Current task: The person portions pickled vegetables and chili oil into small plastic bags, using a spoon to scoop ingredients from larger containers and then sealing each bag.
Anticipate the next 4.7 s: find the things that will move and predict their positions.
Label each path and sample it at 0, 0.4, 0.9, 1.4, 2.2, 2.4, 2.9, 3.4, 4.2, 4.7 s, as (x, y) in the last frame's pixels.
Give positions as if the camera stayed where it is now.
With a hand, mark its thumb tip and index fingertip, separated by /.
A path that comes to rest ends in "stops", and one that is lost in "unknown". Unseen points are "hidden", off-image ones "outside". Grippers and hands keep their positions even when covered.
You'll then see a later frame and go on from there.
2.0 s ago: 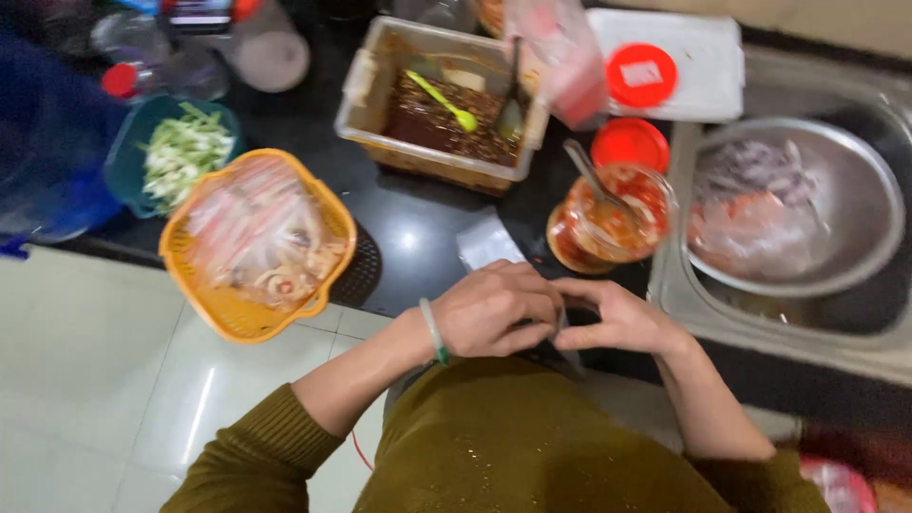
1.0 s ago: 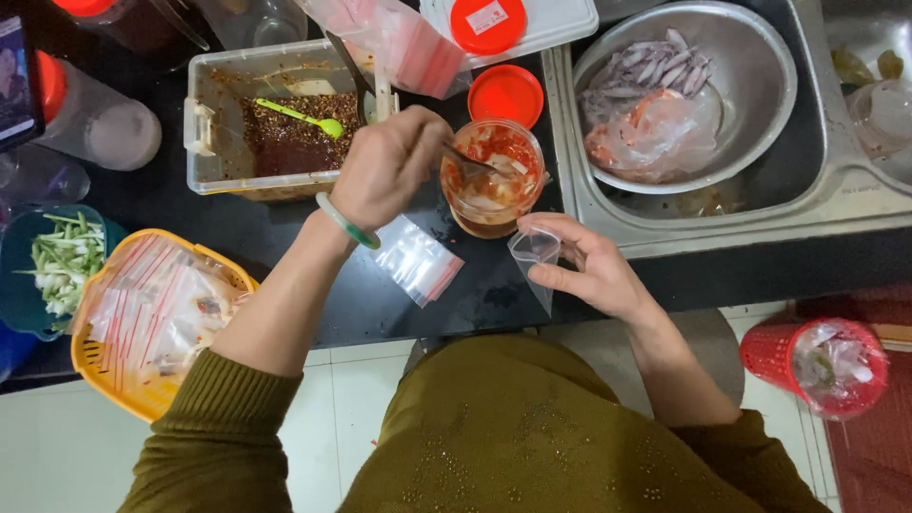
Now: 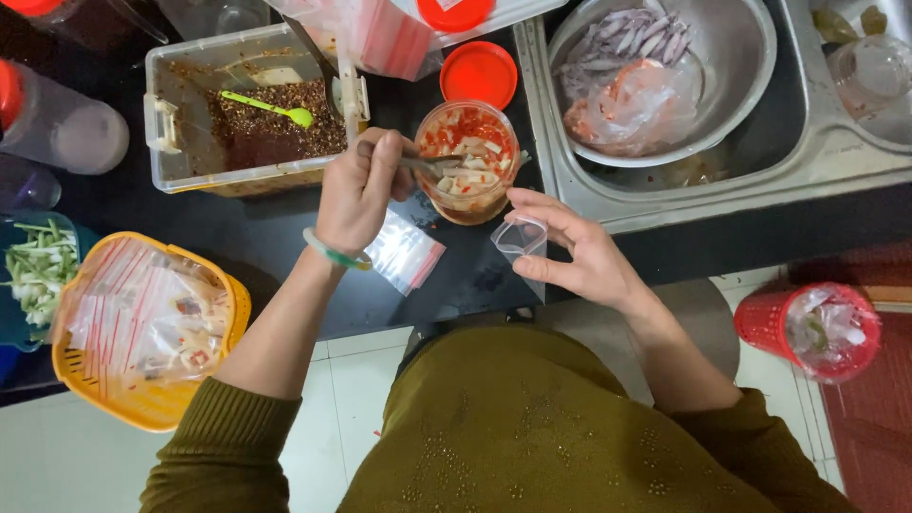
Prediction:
metal spoon: (422, 165) (407, 159) (392, 135) (395, 121) (364, 37) outside (388, 49) (446, 75) (442, 72) (393, 116)
small clear zip bag: (523, 249) (511, 254) (512, 249) (544, 201) (515, 145) (494, 139) (497, 122) (484, 129) (485, 128) (493, 112)
left hand: (392, 138)/(418, 158) (379, 126)/(410, 148) (358, 97)/(390, 119) (365, 85)/(395, 106) outside/(355, 22) outside outside/(393, 34) (445, 4)/(409, 50) outside/(388, 38) (335, 75)/(373, 100)
right hand: (512, 270)/(509, 216) (496, 270)/(501, 217) (498, 265)/(504, 210) (525, 221)/(538, 163) (496, 165)/(513, 116) (475, 158)/(499, 105) (478, 147)/(511, 85) (454, 152)/(491, 81) (459, 152)/(493, 84) (469, 137)/(500, 60)

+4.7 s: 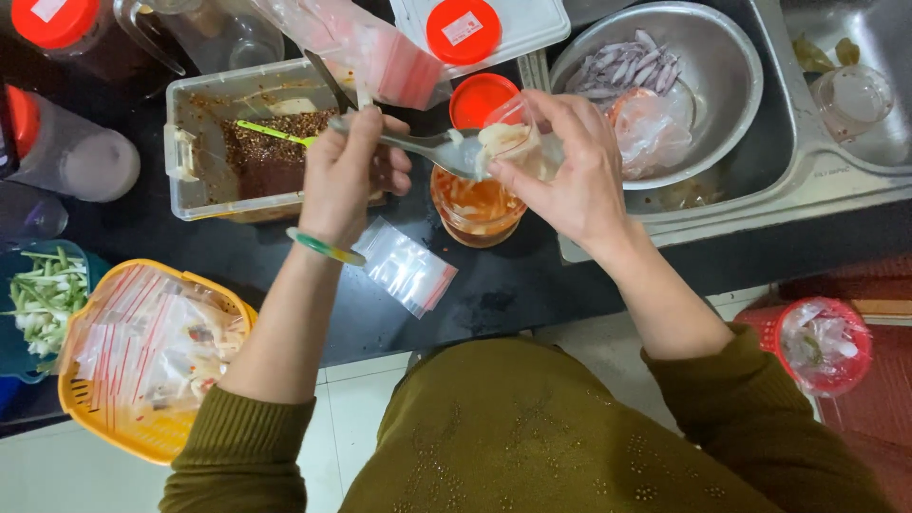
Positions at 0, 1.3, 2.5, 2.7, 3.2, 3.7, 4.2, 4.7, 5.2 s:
metal spoon: (425, 147) (488, 41) (465, 152) stops
dark metal spoon: (332, 86) hidden (341, 116) (342, 124) (342, 156) (320, 153) (273, 123) (170, 105) (213, 125)
small clear zip bag: (519, 143) (570, 120) (514, 231) (465, 244) (413, 243) (392, 239) (371, 198) (329, 158) (334, 168)
left hand: (372, 110)/(404, 132) outside/(442, 24) (339, 82)/(326, 85) (338, 92)/(329, 104) (338, 107)/(331, 124) (307, 112)/(307, 140) (243, 98)/(262, 113) (116, 68)/(149, 98) (174, 123)/(183, 159)
right hand: (495, 165)/(527, 95) (548, 151)/(580, 78) (541, 242)/(530, 166) (478, 272)/(482, 191) (410, 258)/(429, 194) (389, 257)/(408, 195) (357, 214)/(371, 164) (323, 192)/(330, 126) (318, 189)/(326, 125)

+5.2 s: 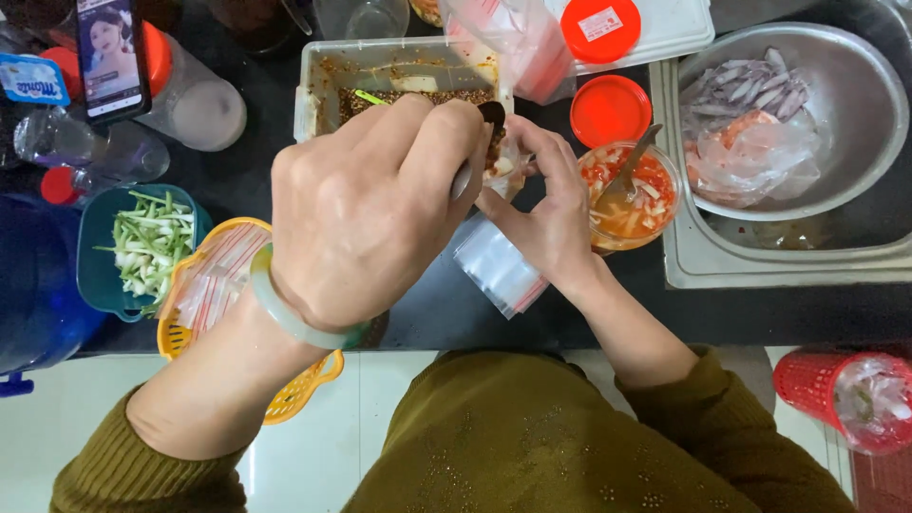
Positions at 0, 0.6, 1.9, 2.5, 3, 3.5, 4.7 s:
dark metal spoon: (484, 125) (503, 142) (478, 99) stops
small clear zip bag: (503, 167) (508, 174) (505, 186) (476, 217) (443, 253) (413, 300) (270, 309)
left hand: (444, 117)/(444, 156) (448, 137)/(461, 169) (452, 198)/(443, 134) (463, 212)/(457, 191) (423, 248)/(420, 240) (388, 304)/(390, 292) (405, 284)/(396, 255)
right hand: (478, 186)/(509, 122) (484, 194)/(519, 129) (471, 214)/(510, 145) (496, 193)/(496, 179) (452, 226)/(452, 219) (406, 281)/(407, 276) (505, 269)/(501, 263)

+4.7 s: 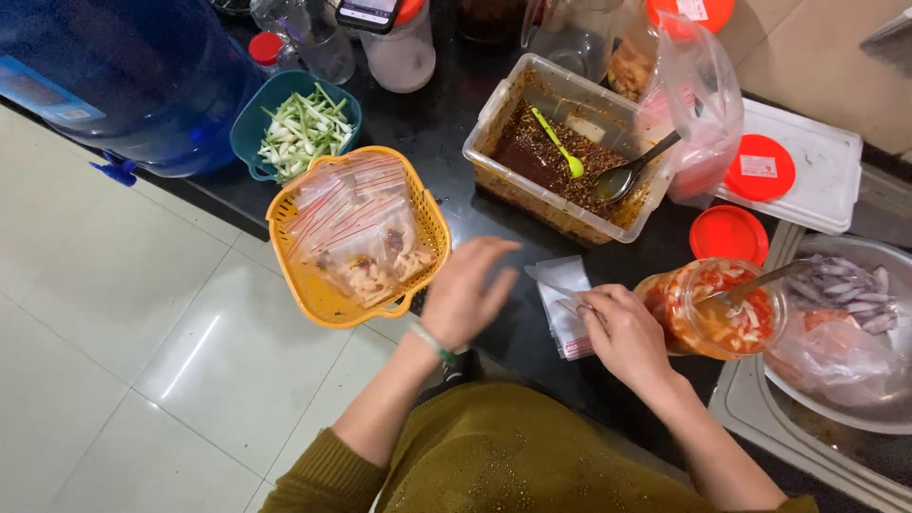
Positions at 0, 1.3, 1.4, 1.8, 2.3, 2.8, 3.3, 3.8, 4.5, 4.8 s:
metal spoon: (750, 286) (750, 286) (750, 286) (750, 286) (750, 286) (750, 286) (750, 286) (761, 296) (745, 293) (730, 303)
small clear zip bag: (561, 289) (582, 347) (584, 343) (576, 334) (620, 321) (645, 337) (692, 402) (747, 407) (813, 421) (812, 421)
left hand: (509, 273)/(521, 245) (577, 340)/(585, 341) (574, 336)/(580, 336) (567, 304)/(568, 301) (617, 312)/(616, 313) (634, 332)/(638, 331) (752, 300)/(774, 251) (745, 314)/(762, 311) (750, 291)/(755, 289) (754, 296)/(735, 305)
right hand: (582, 312)/(580, 306) (584, 333)/(591, 345) (581, 337)/(585, 342) (579, 339)/(579, 342) (615, 342)/(620, 311) (624, 370)/(638, 310) (672, 425)/(681, 367) (706, 413)/(759, 379) (756, 415)/(837, 395) (757, 419)/(839, 400)

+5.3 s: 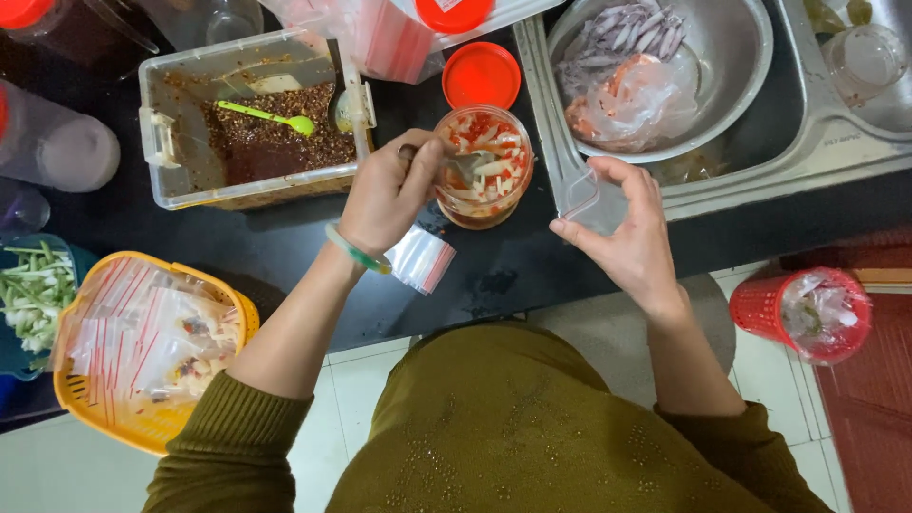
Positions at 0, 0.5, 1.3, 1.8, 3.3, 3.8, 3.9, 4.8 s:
metal spoon: (447, 162) (459, 165) (432, 158) (444, 142) (444, 167) (414, 152) (411, 143) (398, 108)
small clear zip bag: (591, 201) (586, 205) (585, 208) (580, 208) (573, 192) (571, 187) (572, 185) (559, 176)
left hand: (434, 136)/(448, 166) (442, 132)/(458, 169) (399, 139)/(429, 145) (422, 126)/(437, 125) (430, 153)/(446, 160) (389, 122)/(420, 141) (380, 114)/(413, 131) (358, 63)/(391, 96)
right hand: (552, 232)/(595, 164) (549, 235)/(590, 171) (548, 233)/(587, 172) (543, 236)/(579, 174) (535, 215)/(575, 153) (537, 217)/(572, 149) (536, 214)/(569, 144) (531, 203)/(553, 133)

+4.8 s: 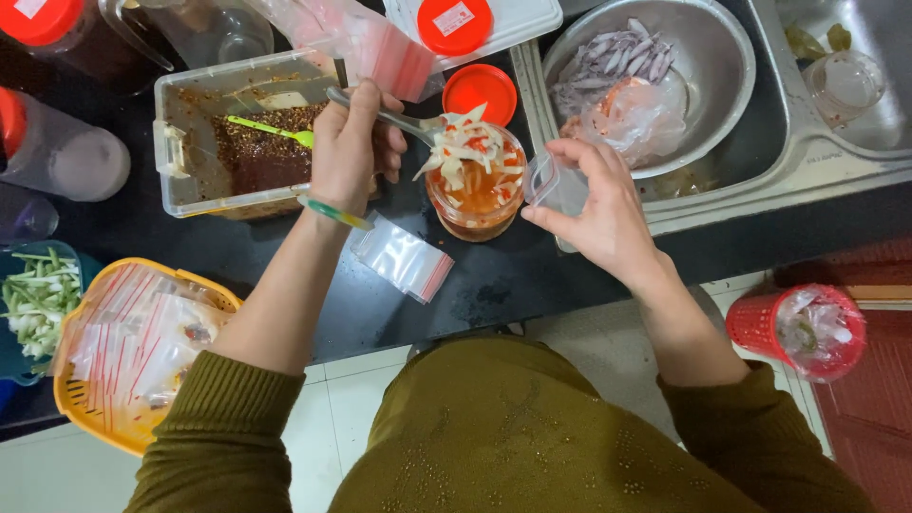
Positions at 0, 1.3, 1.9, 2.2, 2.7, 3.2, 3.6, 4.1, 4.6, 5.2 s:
metal spoon: (403, 124) (453, 95) (442, 107) (475, 124) (463, 139) (452, 152) (443, 163) (437, 173) (455, 187) (412, 104)
small clear zip bag: (556, 190) (514, 164) (504, 155) (494, 154) (531, 150) (542, 128) (573, 145) (583, 152) (572, 149) (536, 169)
left hand: (368, 82)/(398, 112) (449, 43)/(452, 94) (428, 47)/(436, 96) (485, 56)/(463, 81) (543, 53)/(504, 76) unknown
right hand: (529, 215)/(550, 149) (490, 190)/(513, 122) (483, 186)/(507, 115) (463, 178)/(492, 119) (487, 149)/(521, 109) (509, 150)/(539, 93) (541, 161)/(573, 99) (554, 180)/(591, 105) (547, 177)/(575, 116) (511, 203)/(528, 132)

